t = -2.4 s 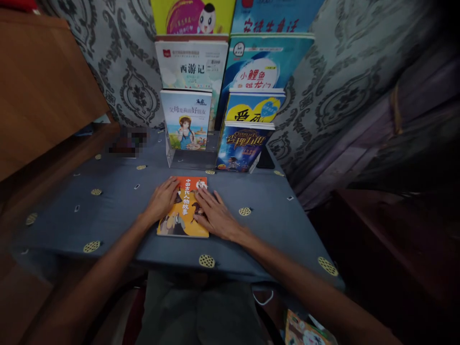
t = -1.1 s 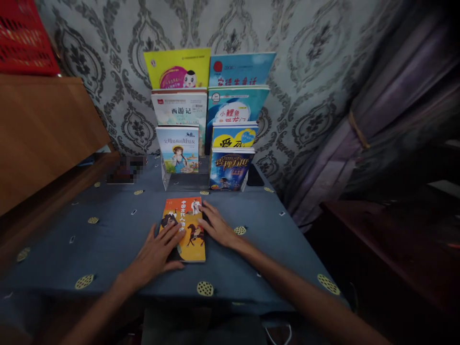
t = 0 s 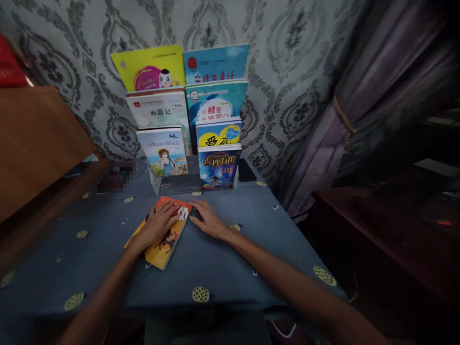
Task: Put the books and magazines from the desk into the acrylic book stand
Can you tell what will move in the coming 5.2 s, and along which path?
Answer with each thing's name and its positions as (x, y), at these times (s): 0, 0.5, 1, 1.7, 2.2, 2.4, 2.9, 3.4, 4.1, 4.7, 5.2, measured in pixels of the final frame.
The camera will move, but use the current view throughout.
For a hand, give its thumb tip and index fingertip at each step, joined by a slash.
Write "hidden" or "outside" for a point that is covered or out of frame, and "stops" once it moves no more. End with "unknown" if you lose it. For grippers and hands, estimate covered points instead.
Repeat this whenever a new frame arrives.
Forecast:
orange paperback book with illustrated figures: (161, 230) (163, 228) (161, 225) (156, 228) (155, 229) (155, 229) (156, 227) (159, 227) (153, 227) stops
left hand: (176, 217)/(179, 206) (147, 230)/(152, 217) (133, 235)/(137, 230) (140, 274)/(149, 264) (142, 273)/(151, 264) (142, 273)/(150, 265) (141, 273)/(150, 261) (160, 266)/(153, 259) (118, 242)/(124, 233) stops
right hand: (190, 218)/(186, 204) (160, 276)/(153, 257) (151, 270)/(148, 255) (151, 264)/(149, 262) (152, 259)/(149, 261) (152, 260)/(149, 262) (158, 266)/(151, 267) (170, 233)/(165, 231) (169, 260)/(164, 252) (167, 254)/(164, 252) (167, 250)/(164, 253)

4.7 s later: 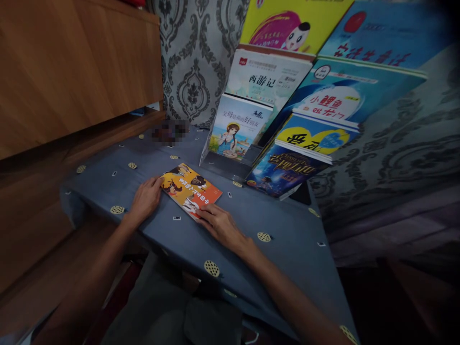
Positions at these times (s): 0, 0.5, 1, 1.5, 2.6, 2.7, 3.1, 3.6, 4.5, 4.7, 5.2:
orange paperback book with illustrated figures: (190, 191) (190, 190) (190, 190) (190, 192) (190, 190) (191, 191) (196, 190) (198, 197) (203, 205) stops
left hand: (160, 187)/(165, 180) (160, 187)/(164, 180) (160, 187)/(164, 179) (160, 188)/(165, 180) (164, 182)/(169, 177) (164, 184)/(168, 180) (173, 182)/(169, 186) (178, 188)/(175, 190) (198, 192)/(198, 181) stops
right hand: (197, 220)/(193, 216) (199, 217)/(194, 217) (200, 222)/(194, 219) (197, 227)/(195, 219) (200, 222)/(195, 219) (205, 220)/(200, 219) (209, 214)/(205, 210) (217, 209)/(215, 201) (207, 197)/(214, 182) (207, 197)/(214, 183) (204, 222)/(211, 199)

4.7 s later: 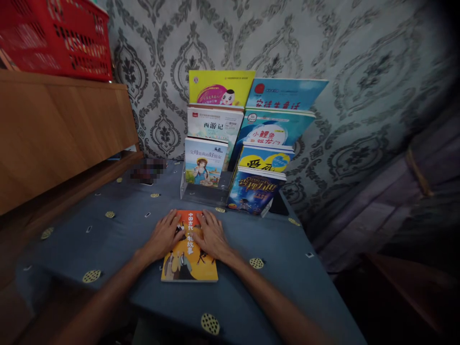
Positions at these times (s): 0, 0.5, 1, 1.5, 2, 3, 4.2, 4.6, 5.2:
orange paperback book with illustrated figures: (189, 243) (187, 243) (187, 244) (188, 243) (188, 244) (190, 227) (180, 211) (188, 187) (195, 192)
left hand: (182, 229)/(181, 216) (182, 229)/(180, 216) (181, 229)/(178, 216) (178, 223)/(177, 209) (176, 226)/(177, 221) (175, 203)/(179, 200) (152, 185)/(168, 188) unknown
right hand: (192, 233)/(196, 215) (193, 264)/(196, 235) (192, 277)/(195, 242) (191, 278)/(196, 242) (197, 264)/(199, 237) (205, 227)/(203, 217) (192, 218)/(188, 206) (204, 194)/(197, 182) (210, 198)/(204, 189)

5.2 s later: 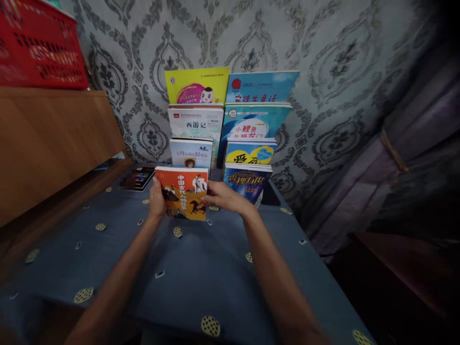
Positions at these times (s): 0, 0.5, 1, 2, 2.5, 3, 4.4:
orange paperback book with illustrated figures: (184, 195) (183, 201) (184, 200) (192, 171) (193, 173) (192, 174) (186, 174)
right hand: (200, 198)/(193, 190) (197, 195)/(191, 190) (197, 194)/(192, 191) (209, 166)/(206, 159) (209, 172)/(207, 167) (209, 170)/(206, 165) (203, 177)/(204, 180)

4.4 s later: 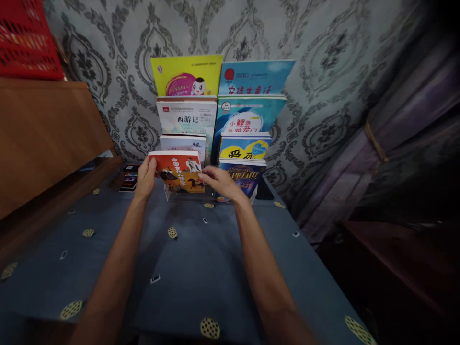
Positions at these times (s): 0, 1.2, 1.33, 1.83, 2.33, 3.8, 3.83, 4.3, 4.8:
orange paperback book with illustrated figures: (179, 172) (185, 181) stops
black book with colorful cover panels: (129, 178) (129, 178) (129, 178) (129, 178) (129, 178) (124, 178) (124, 178) (125, 180) (123, 185)
left hand: (155, 157)/(162, 160) (166, 165)/(171, 173) (166, 165)/(171, 172) (167, 166)/(170, 174) (164, 164)/(171, 169) (140, 190)/(133, 185) (140, 189)/(133, 184) (141, 187)/(132, 183) (135, 193)/(131, 190)
right hand: (197, 174)/(198, 177) (199, 183)/(198, 180) (200, 182)/(199, 178) (199, 183)/(198, 179) (200, 183)/(198, 178) (178, 193)/(173, 189) (173, 201)/(168, 196) (150, 249)/(152, 243) unknown

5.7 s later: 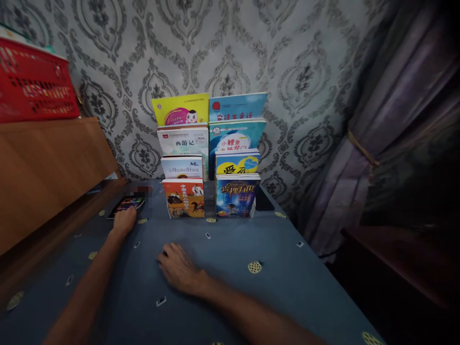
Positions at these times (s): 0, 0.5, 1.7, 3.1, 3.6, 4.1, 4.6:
black book with colorful cover panels: (127, 204) (135, 235) (171, 269) (187, 269) (188, 270) (185, 268) (199, 269)
left hand: (131, 214)/(134, 212) (151, 241)/(150, 242) (152, 248)/(152, 245) (168, 248)/(170, 238) (178, 258)/(181, 246) (179, 260)/(183, 247) (191, 262)/(195, 250)
right hand: (160, 265)/(160, 264) (163, 257)/(159, 258) (188, 262)/(181, 259) (200, 270)/(198, 249) (201, 266)/(199, 249) (188, 296)/(185, 264) (209, 301)/(203, 265)

